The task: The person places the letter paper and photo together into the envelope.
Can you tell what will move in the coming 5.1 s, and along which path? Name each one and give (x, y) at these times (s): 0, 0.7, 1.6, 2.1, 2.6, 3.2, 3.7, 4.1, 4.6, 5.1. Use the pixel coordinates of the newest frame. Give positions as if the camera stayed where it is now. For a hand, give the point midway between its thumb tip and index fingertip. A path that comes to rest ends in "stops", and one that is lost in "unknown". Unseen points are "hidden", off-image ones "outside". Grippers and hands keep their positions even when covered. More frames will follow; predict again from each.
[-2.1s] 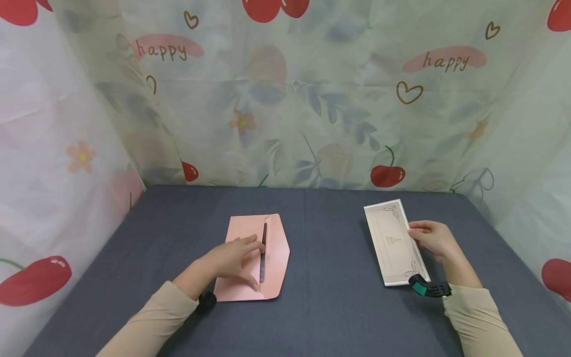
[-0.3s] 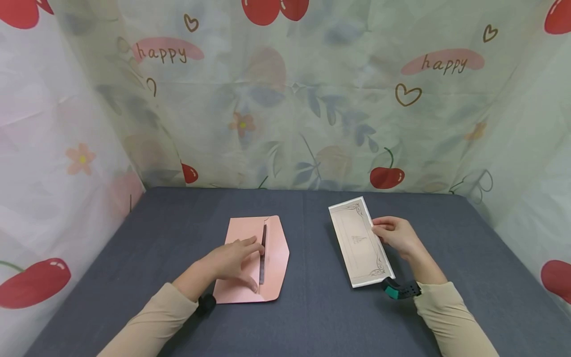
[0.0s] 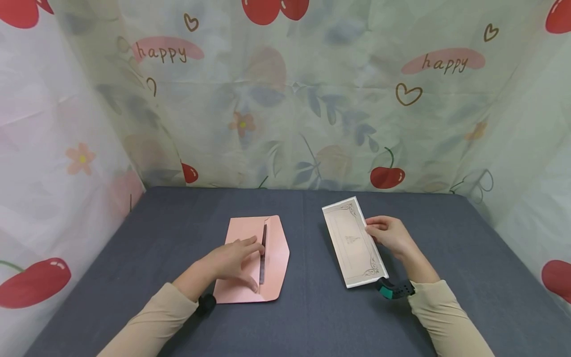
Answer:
folded cream letter paper with ornate border: (354, 242) (340, 244) (325, 245) (318, 246) (314, 246) (308, 248) (303, 250) (298, 251) (294, 252) (291, 252)
right hand: (362, 223) (350, 223) (335, 225) (328, 226) (325, 226) (319, 227) (314, 229) (310, 230) (305, 232) (303, 232)

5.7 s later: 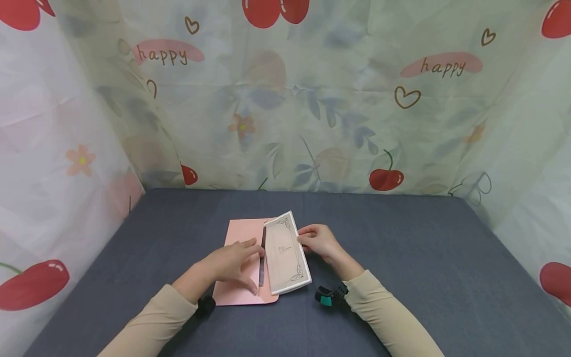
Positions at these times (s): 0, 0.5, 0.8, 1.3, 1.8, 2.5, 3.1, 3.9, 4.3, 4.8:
folded cream letter paper with ornate border: (285, 253) (282, 254) (282, 254) (277, 255) (274, 256) (274, 256) stops
right hand: (297, 235) (295, 236) (294, 236) (289, 238) (287, 240) (284, 240) (281, 241) stops

